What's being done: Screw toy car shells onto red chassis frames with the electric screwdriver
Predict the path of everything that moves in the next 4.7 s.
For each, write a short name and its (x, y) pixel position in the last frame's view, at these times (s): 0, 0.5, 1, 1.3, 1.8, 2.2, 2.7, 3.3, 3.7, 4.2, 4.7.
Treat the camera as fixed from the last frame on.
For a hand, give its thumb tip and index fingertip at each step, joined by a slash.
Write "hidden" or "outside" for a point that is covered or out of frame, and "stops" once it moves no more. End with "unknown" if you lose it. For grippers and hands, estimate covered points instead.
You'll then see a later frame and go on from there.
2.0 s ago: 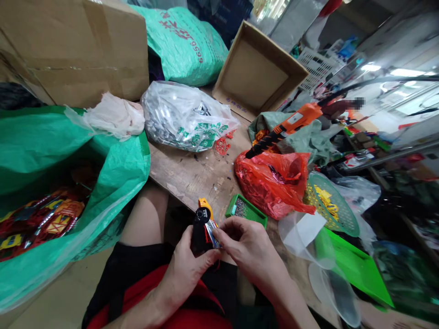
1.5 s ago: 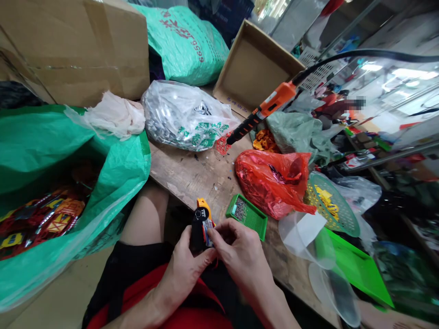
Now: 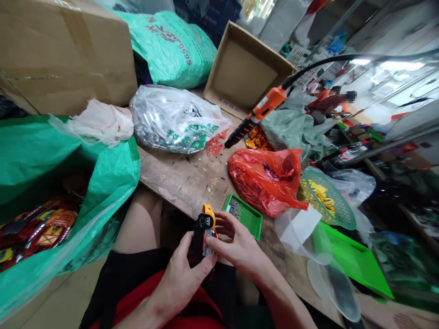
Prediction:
yellow and black toy car: (204, 234) (210, 236) (214, 239) (215, 240) (217, 246) (212, 245) (211, 245) (216, 245) stops
orange electric screwdriver: (257, 114) (257, 114) (257, 114) (257, 114) (257, 114) (257, 114) (277, 134) (319, 180) (300, 190) stops
left hand: (216, 248)/(210, 234) (220, 252)/(215, 237) (222, 250)/(218, 241) (225, 252)/(221, 241) (222, 254)/(215, 238) (217, 250)/(211, 238) (218, 248)/(212, 236) (220, 248)/(215, 236) (225, 245)/(218, 235) stops
right hand: (207, 239)/(208, 217) (209, 242)/(214, 214) (215, 246)/(217, 215) (219, 248)/(219, 218) (226, 245)/(221, 219) (238, 162)/(255, 137) (247, 145)/(255, 137) (282, 176)/(289, 175) (272, 181)/(274, 184) (272, 182)/(276, 187) (271, 182)/(273, 190)

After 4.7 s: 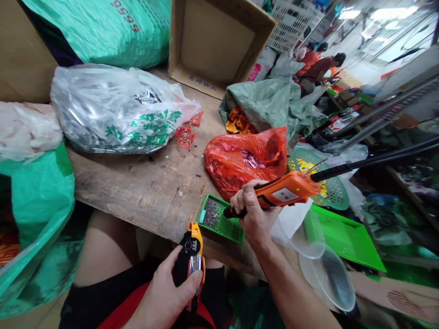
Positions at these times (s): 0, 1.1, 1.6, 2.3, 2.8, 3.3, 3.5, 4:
yellow and black toy car: (193, 260) (194, 261) (198, 255) (198, 254) (199, 253) (198, 254) (199, 253) (197, 259)
orange electric screwdriver: (276, 194) (281, 195) (333, 289) (293, 328) (281, 311) (276, 270) (299, 261) (309, 224)
left hand: (198, 267)/(195, 248) (198, 267)/(197, 249) (202, 266)/(202, 255) (205, 270)/(203, 257) (204, 268)/(202, 259) (205, 266)/(201, 265) (204, 266)/(202, 260) (205, 264)/(201, 259)
right hand: (244, 183)/(249, 191) (247, 183)/(253, 189) (271, 255)/(265, 259) (225, 297)/(224, 296) (216, 274)/(219, 296) (207, 242)/(210, 254) (234, 234)/(235, 239) (265, 205)/(268, 215)

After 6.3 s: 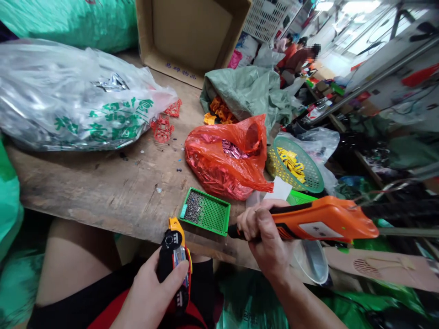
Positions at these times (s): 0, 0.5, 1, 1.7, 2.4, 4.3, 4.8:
yellow and black toy car: (176, 259) (179, 257) (180, 257) (178, 260) (179, 261) (180, 265) (156, 269)
orange electric screwdriver: (302, 222) hidden hidden hidden hidden hidden (247, 148)
left hand: (186, 257)/(183, 260) (186, 259)/(184, 260) (187, 253)/(186, 258) (175, 249)/(187, 255) (177, 250)/(187, 258) (170, 248)/(185, 263) (137, 255)/(170, 255)
right hand: (258, 206)/(260, 214) (272, 240)/(269, 245) (256, 326)/(246, 318) (224, 302)/(225, 299) (195, 298)/(193, 306) (197, 253)/(207, 252) (200, 178)/(216, 157)

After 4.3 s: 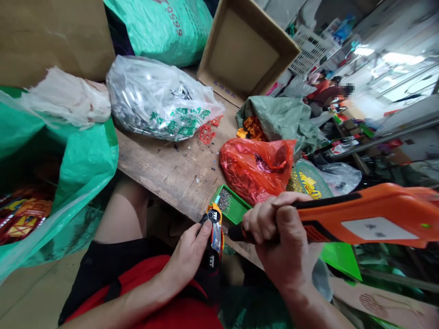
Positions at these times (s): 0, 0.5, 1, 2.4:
yellow and black toy car: (213, 237) (198, 233) (192, 229) (185, 207)
orange electric screwdriver: (329, 219) (296, 158) (278, 146) (231, 77)
left hand: (211, 220)/(214, 239) (192, 216)/(204, 229) (181, 206)/(207, 230) (178, 204)/(187, 195)
right hand: (274, 201)/(269, 209) (262, 169)/(270, 159) (251, 160)/(261, 153) (178, 226)/(183, 194)

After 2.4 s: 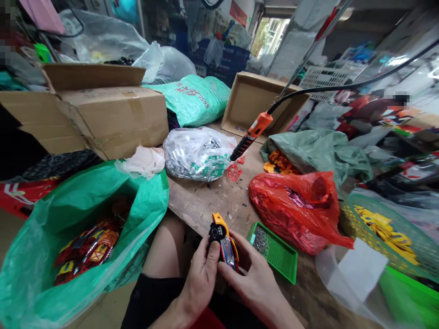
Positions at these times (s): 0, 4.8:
red lattice chassis frame: (234, 172) (223, 213)
left hand: (218, 238)/(224, 231) (198, 240)/(219, 253)
right hand: (219, 261)/(221, 229) (222, 222)/(224, 208)

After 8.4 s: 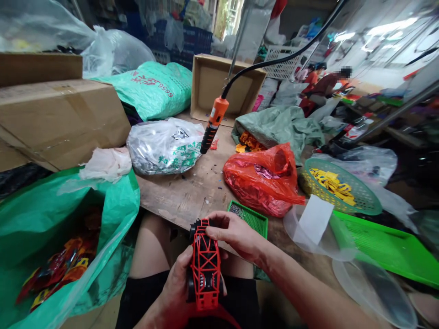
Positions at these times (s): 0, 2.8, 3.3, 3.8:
right hand: (205, 233)/(204, 227) (271, 169)/(260, 172) (211, 207)/(202, 206) (208, 213)/(207, 204)

